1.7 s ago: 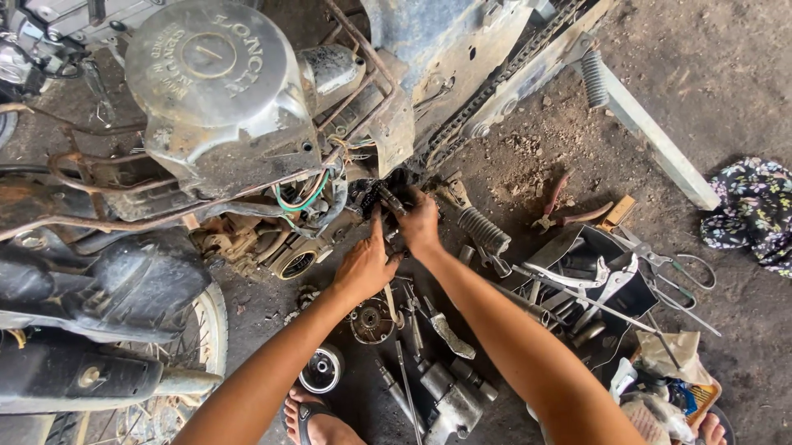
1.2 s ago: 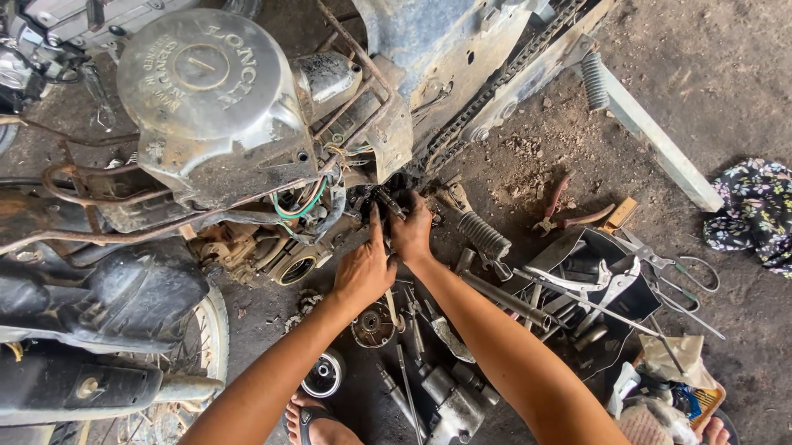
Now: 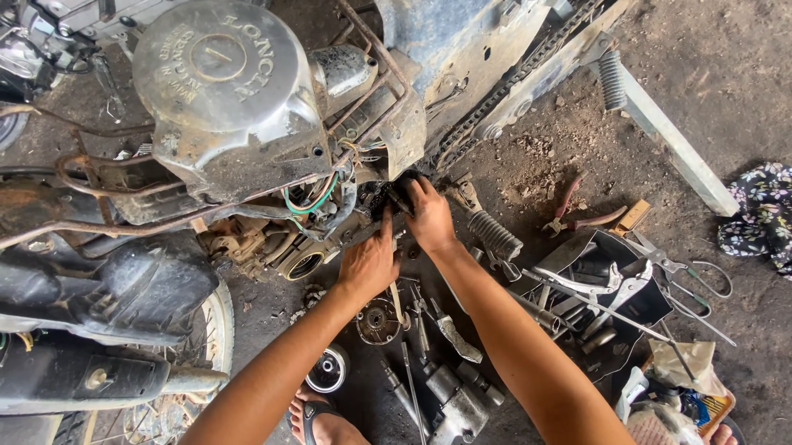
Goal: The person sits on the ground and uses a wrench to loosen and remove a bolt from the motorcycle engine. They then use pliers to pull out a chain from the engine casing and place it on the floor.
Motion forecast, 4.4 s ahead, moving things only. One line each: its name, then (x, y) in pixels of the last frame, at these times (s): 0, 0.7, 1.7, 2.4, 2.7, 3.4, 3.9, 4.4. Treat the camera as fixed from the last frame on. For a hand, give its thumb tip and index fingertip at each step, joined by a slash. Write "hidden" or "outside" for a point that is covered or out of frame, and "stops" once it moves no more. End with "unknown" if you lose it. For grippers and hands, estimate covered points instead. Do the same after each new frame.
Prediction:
dark round gear: (403, 192) (408, 188) (412, 190) (457, 186) (459, 173) (413, 188) (488, 162) (489, 200)
left hand: (399, 257)/(380, 206) (386, 255)/(373, 201) (385, 264)/(379, 207) (394, 269)/(375, 222) (394, 275)/(373, 224) (415, 284)/(397, 237) (414, 292)/(404, 247) (407, 300)/(400, 260)
right hand: (408, 213)/(410, 180) (405, 193)/(413, 183) (405, 196)/(409, 182) (450, 171)/(446, 175) (451, 171)/(463, 164) (421, 210)/(413, 183) (467, 157)/(473, 152) (470, 192)/(479, 185)

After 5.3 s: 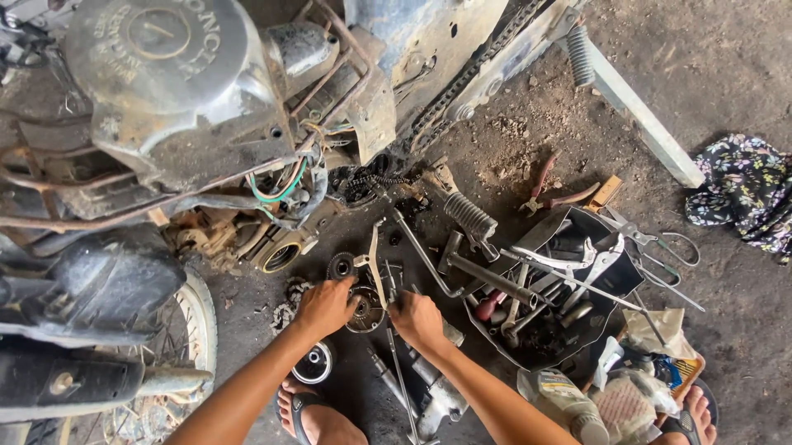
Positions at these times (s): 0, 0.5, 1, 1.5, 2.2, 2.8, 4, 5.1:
needle-nose snap ring pliers: (394, 287) (367, 231) (369, 220) (365, 224) (353, 231) (350, 230) (400, 277) (408, 242)
small black roller wheel: hidden hidden hidden hidden hidden (336, 251) (350, 271) (356, 279)
left hand: (358, 297)/(350, 278) (356, 297)/(350, 282) (353, 304)/(343, 285) (356, 307)/(347, 292) (350, 291)/(343, 286) (301, 291)/(307, 298) (346, 298)/(352, 256) (356, 299)/(346, 267)
right hand: (392, 304)/(398, 303) (369, 240)/(361, 246) (368, 227)/(366, 238) (356, 222)/(356, 233) (349, 231)/(356, 233) (335, 241)/(359, 237) (416, 304)/(415, 286) (376, 282)/(385, 257)

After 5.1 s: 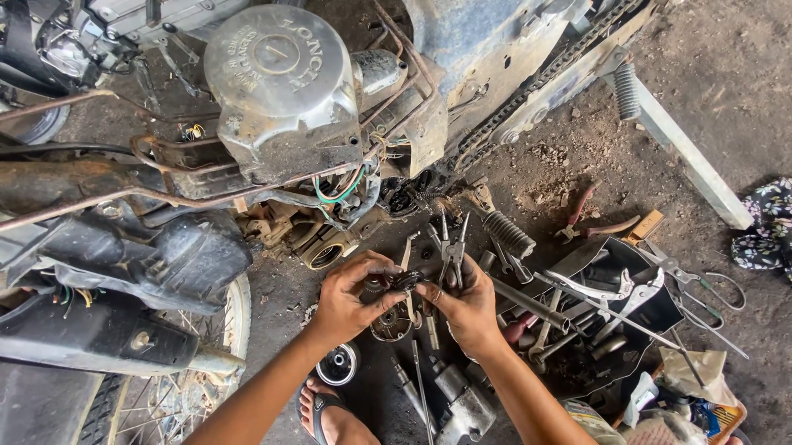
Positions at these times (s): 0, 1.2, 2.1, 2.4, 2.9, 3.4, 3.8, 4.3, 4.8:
needle-nose snap ring pliers: (452, 251) (422, 282) (448, 254) (446, 196) (448, 211) (536, 247) (531, 219) (539, 216) (542, 217)
small black roller wheel: (402, 281) (395, 291) (377, 312) (378, 312) hidden hidden hidden hidden hidden
left hand: (401, 299)/(394, 269) (388, 290)/(394, 284) (378, 316)/(369, 306) (398, 346)/(392, 332) (402, 335)/(403, 316) (428, 262)/(417, 225) (420, 258)/(415, 224) (421, 261)/(418, 222) (417, 261)/(420, 229)
right hand: (419, 286)/(429, 263) (409, 304)/(419, 288) (429, 262)/(457, 244) (429, 217)/(440, 193) (444, 218)/(453, 203) (500, 244)/(521, 238) (512, 232)/(526, 230) stops

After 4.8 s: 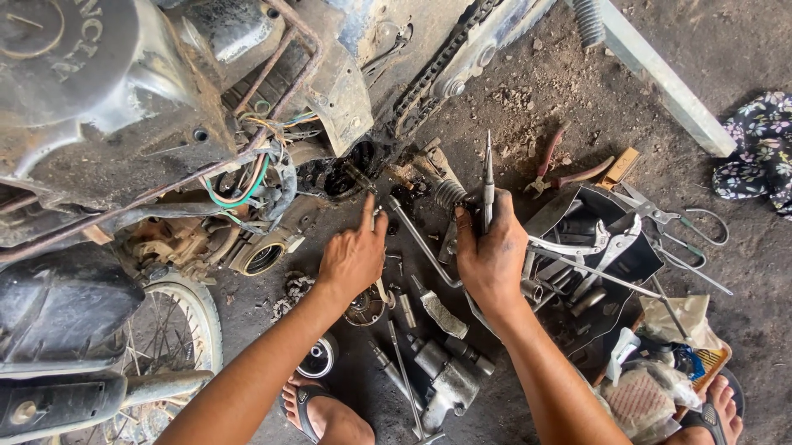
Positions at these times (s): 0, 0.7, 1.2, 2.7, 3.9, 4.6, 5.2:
needle-nose snap ring pliers: (489, 192) (492, 189) (495, 190) (409, 227) (415, 201) (401, 176) (414, 170)
thin black timing chain: (369, 168) (369, 168) (369, 168) (351, 177) (349, 181) stops
left hand: (366, 248)/(367, 210) (349, 238)/(353, 207) (344, 241)/(336, 210) (356, 217)/(329, 187) (331, 212)/(322, 184) (330, 211)/(324, 190) (328, 211)/(323, 191)
right hand: (459, 208)/(476, 203) (462, 208)/(481, 208) (465, 209)/(482, 207) (406, 268)/(411, 246) (404, 234)/(422, 208) (404, 209)/(417, 185) (409, 205)/(421, 182)

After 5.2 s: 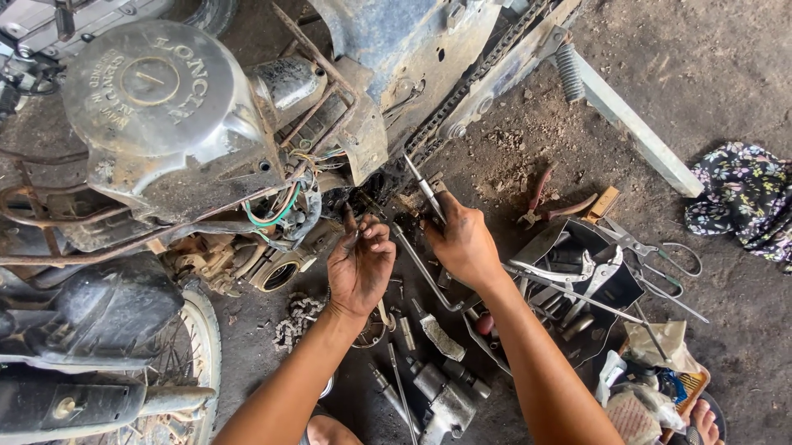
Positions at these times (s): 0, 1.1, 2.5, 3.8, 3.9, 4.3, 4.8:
needle-nose snap ring pliers: (429, 195) (427, 193) (428, 213) (424, 261) (425, 264) (471, 255) (512, 281)
thin black timing chain: (365, 210) (366, 206) (414, 266) (397, 268) (392, 273) (405, 266) (410, 228)
left hand: (351, 230)/(347, 211) (351, 232)/(351, 221) (413, 298)/(404, 290) (386, 276)/(377, 256) (374, 283)/(366, 260) (340, 299)/(337, 281) (334, 291)/(324, 286)
right hand: (424, 226)/(435, 206) (427, 227)/(445, 188) (424, 250)/(435, 224) (413, 295)/(415, 275) (424, 297)/(437, 258) (470, 286)/(486, 262) (488, 283)/(512, 289)

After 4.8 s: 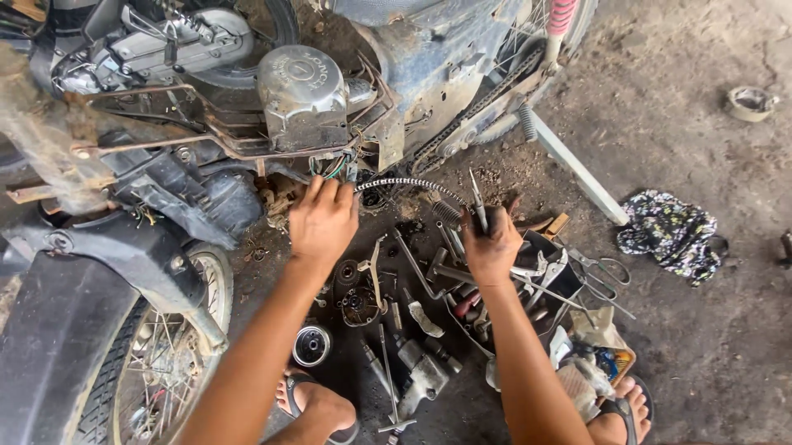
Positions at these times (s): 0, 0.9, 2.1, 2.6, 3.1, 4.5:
needle-nose snap ring pliers: (480, 210) (414, 244) (514, 246) (447, 243) (407, 261) hidden
thin black timing chain: (408, 182) (405, 254) (414, 210) stops
short steel socket: (396, 315) (396, 315) (396, 315) (386, 287) (392, 267) (367, 266)
left hand: (354, 197)/(348, 192) (417, 264)/(414, 251) (381, 254)/(375, 247) (395, 291)/(380, 290) (394, 264)/(394, 273) (369, 263)/(370, 261)
right hand: (463, 212)/(479, 216) (417, 258)/(423, 253) (515, 256)/(523, 274) (456, 245)/(474, 255) (399, 285)/(419, 283) (420, 283)/(418, 260)

